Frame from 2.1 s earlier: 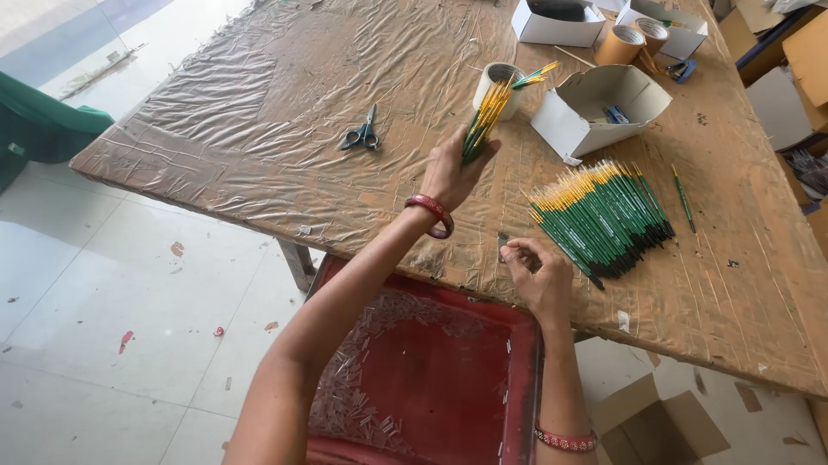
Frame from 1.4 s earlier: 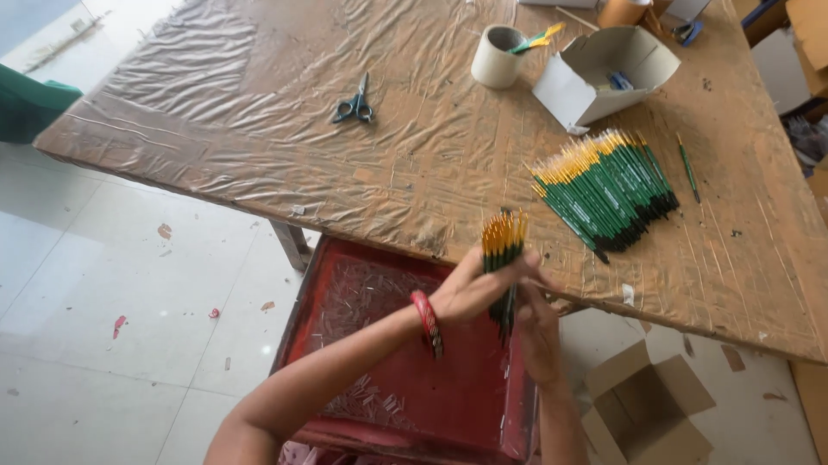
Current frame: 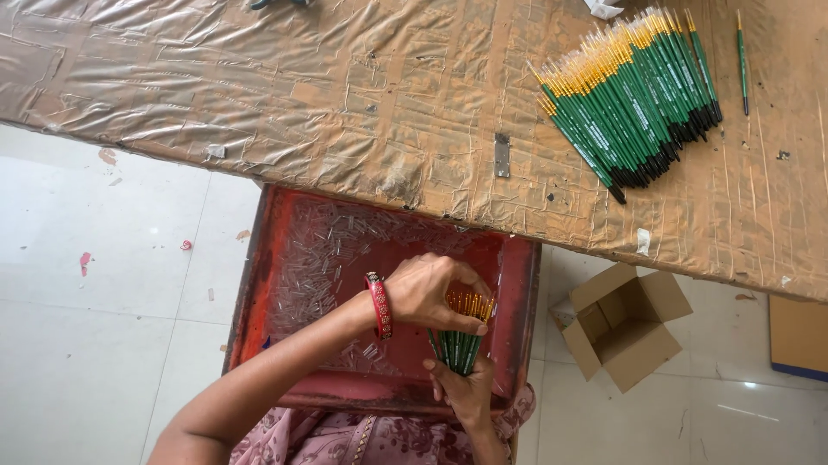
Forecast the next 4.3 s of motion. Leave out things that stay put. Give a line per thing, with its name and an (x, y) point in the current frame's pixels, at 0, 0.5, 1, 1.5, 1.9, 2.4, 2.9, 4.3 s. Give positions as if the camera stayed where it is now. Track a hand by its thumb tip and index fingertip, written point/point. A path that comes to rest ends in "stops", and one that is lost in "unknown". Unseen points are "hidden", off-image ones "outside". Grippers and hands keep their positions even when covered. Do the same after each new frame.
bunch of green paintbrushes: (462, 338) (458, 339) (460, 339) (464, 337) (471, 327) (470, 310) (468, 302) (497, 337)
small bunch of green paintbrushes: hidden hidden hidden hidden (432, 266) (462, 333) (451, 338) (427, 302)
left hand: (479, 332)/(483, 296) (476, 322)/(476, 300) (487, 319)/(485, 306) (511, 306)/(511, 293) (416, 201)/(443, 199) (505, 341)/(497, 312) (501, 340)/(474, 338) (479, 312)/(469, 312)
right hand: (429, 359)/(436, 369) (426, 359)/(435, 365) (428, 358)/(436, 368) (432, 355)/(438, 366) (445, 350)/(448, 352) (447, 345)/(458, 341) (449, 347)/(464, 337) (466, 352)/(465, 346)

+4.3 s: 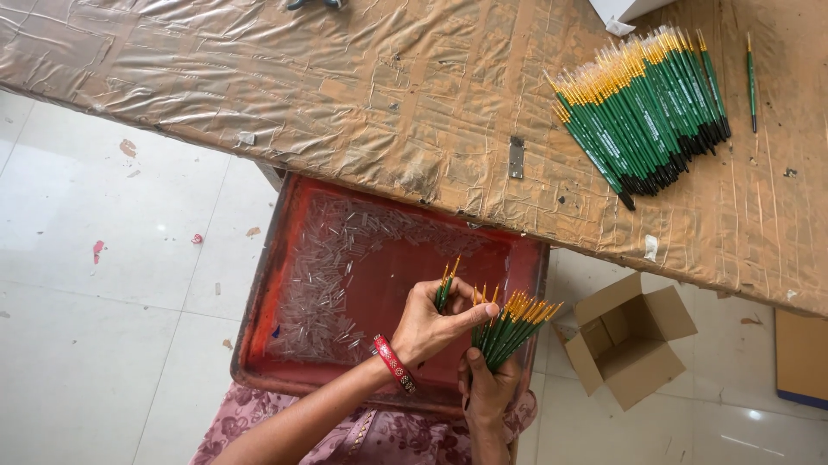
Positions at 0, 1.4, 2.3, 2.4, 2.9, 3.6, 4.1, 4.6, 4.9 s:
bunch of green paintbrushes: (506, 336) (504, 332) (492, 334) (492, 334) (487, 334) (499, 330) (498, 334) (491, 336) (490, 334)
small bunch of green paintbrushes: (441, 297) (417, 273) (446, 291) (446, 291) (444, 281) (413, 268) (451, 289) (407, 234) (382, 237)
left hand: (491, 308)/(481, 308) (431, 241)/(445, 256) (491, 310)/(486, 300) (491, 309)/(486, 300) (488, 299)/(482, 292) (414, 221)/(429, 229) (497, 310)/(488, 306) (448, 208)/(450, 213) (381, 181)/(399, 188)
right hand: (475, 349)/(474, 345) (478, 346)/(474, 345) (471, 351)/(461, 346) (469, 351)/(459, 349) (463, 351)/(456, 353) (477, 349)/(468, 341) (477, 351)/(467, 345) stops

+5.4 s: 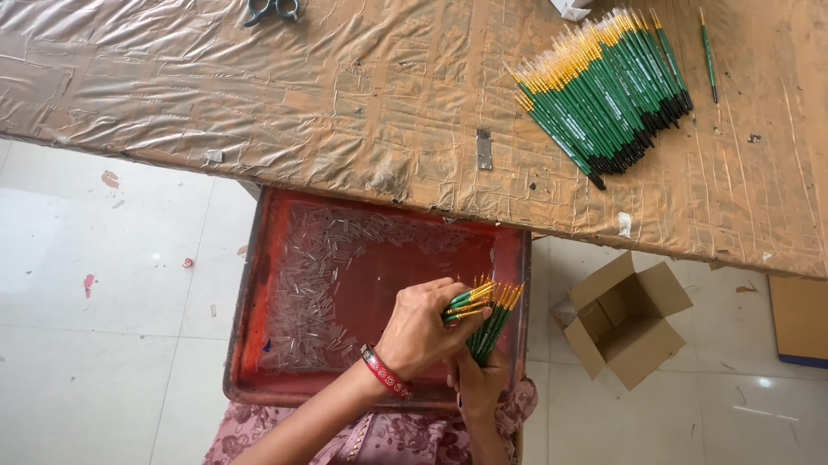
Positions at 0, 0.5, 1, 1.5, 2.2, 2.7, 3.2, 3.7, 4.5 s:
bunch of green paintbrushes: (488, 333) (482, 341) (481, 324) (481, 341) (473, 343) (479, 322) (479, 323) (473, 328) (472, 329)
small bunch of green paintbrushes: (449, 311) (443, 301) (397, 271) (461, 308) (453, 300) (392, 269) (407, 271) (429, 282) (410, 248)
left hand: (486, 311)/(466, 307) (482, 303)/(450, 303) (420, 238)/(427, 251) (492, 296)/(486, 291) (489, 298)/(465, 299) (393, 230)/(405, 242) (454, 267)/(442, 271) (480, 303)/(464, 293) (465, 257)/(458, 252)
right hand: (461, 343)/(454, 350) (454, 343)/(454, 339) (461, 340)/(454, 329) (454, 337)/(452, 345) (450, 336)/(458, 328) (461, 338)/(458, 325) (469, 345)/(458, 332) (469, 350)/(454, 337) (464, 357)/(451, 338)

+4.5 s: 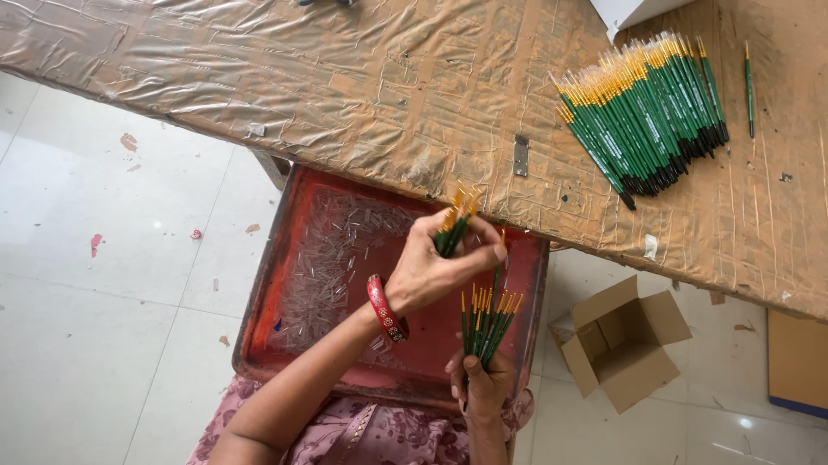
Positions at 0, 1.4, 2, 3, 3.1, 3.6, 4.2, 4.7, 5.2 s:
bunch of green paintbrushes: (485, 332) (491, 337) (494, 336) (501, 325) (502, 323) (611, 219) (456, 68) (431, 81) (431, 81)
small bunch of green paintbrushes: (445, 244) (434, 288) (363, 228) (389, 261) (391, 259) (413, 285) (431, 338) (421, 362) (429, 338)
green paintbrush: hidden hidden hidden hidden hidden hidden hidden (427, 35) outside
left hand: (500, 259)/(492, 254) (478, 306)/(466, 307) (383, 195)/(393, 198) (403, 234)/(415, 253) (407, 235)/(419, 254) (435, 265)/(424, 289) (464, 339)/(435, 356) (454, 355)/(429, 379) (457, 336)/(428, 355)
right hand: (475, 358)/(463, 339) (471, 354)/(464, 345) (477, 356)/(468, 340) (480, 334)/(469, 339) (479, 333)/(466, 337) (556, 215)/(549, 228) (432, 81)/(472, 71) (516, 156)/(522, 132) (393, 18)/(393, 10)

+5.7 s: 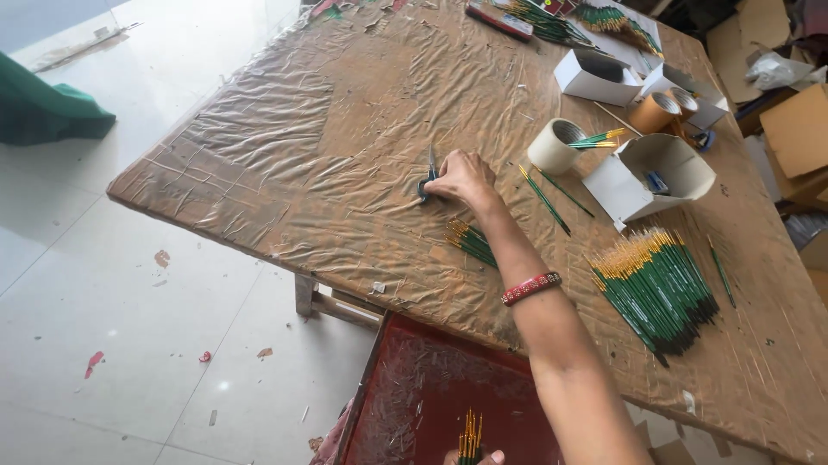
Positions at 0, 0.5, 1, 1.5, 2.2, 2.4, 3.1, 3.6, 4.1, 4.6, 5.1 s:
small bunch of green paintbrushes: (468, 450) (494, 454) (501, 408) (518, 407) (537, 428) (528, 425) (524, 426) (524, 428) (524, 428) (522, 428) (507, 437)
blue-handled scissors: (430, 178) (457, 150) (582, 449) outside (590, 461) (596, 457) (578, 453) (573, 460) (569, 463) (565, 462) (588, 452)
left hand: (505, 440)/(488, 459) (508, 422)/(524, 449) (534, 393)/(516, 412) (543, 412)/(522, 414) (567, 419)/(564, 439) (558, 417)/(561, 432) (557, 423)/(564, 415) (555, 423)/(565, 411) (557, 422)/(567, 414) (556, 421)/(566, 413) (528, 442)/(532, 426)
right hand: (428, 188)/(443, 180) (459, 163)/(462, 159) outside/(549, 451) outside outside outside outside outside outside outside outside/(561, 458)

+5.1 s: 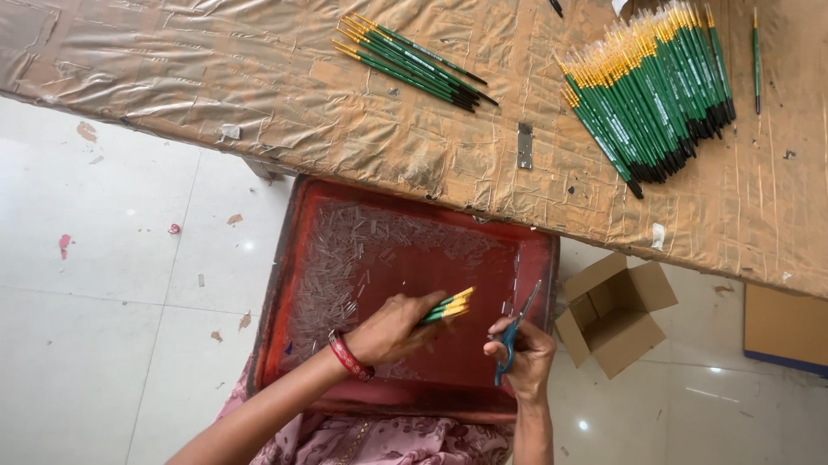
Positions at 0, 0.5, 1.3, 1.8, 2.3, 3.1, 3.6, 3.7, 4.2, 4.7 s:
small bunch of green paintbrushes: (424, 318) (422, 304) (428, 302) (426, 302) (391, 331) (412, 309) (412, 310) (413, 310) (410, 310) (381, 341)
blue-handled scissors: (512, 332) (500, 330) (482, 335) (479, 332) (497, 326) (486, 337) (483, 335) (482, 335) (482, 332) (495, 319)
left hand: (446, 324)/(457, 304) (455, 308)/(458, 294) (466, 299)/(481, 286) (464, 301)/(481, 286) (408, 332)/(426, 308) (455, 309)/(483, 286) (452, 307)/(482, 283) (451, 307)/(482, 283) (450, 310)/(479, 285) (396, 351)/(413, 319)
right hand: (483, 346)/(493, 330) (476, 347)/(483, 332) (459, 358)/(465, 341) (455, 356)/(464, 337) (471, 341)/(481, 325) (465, 362)/(465, 328) (461, 362)/(464, 334) (459, 360)/(464, 333) (456, 356)/(466, 334) (481, 324)/(473, 317)

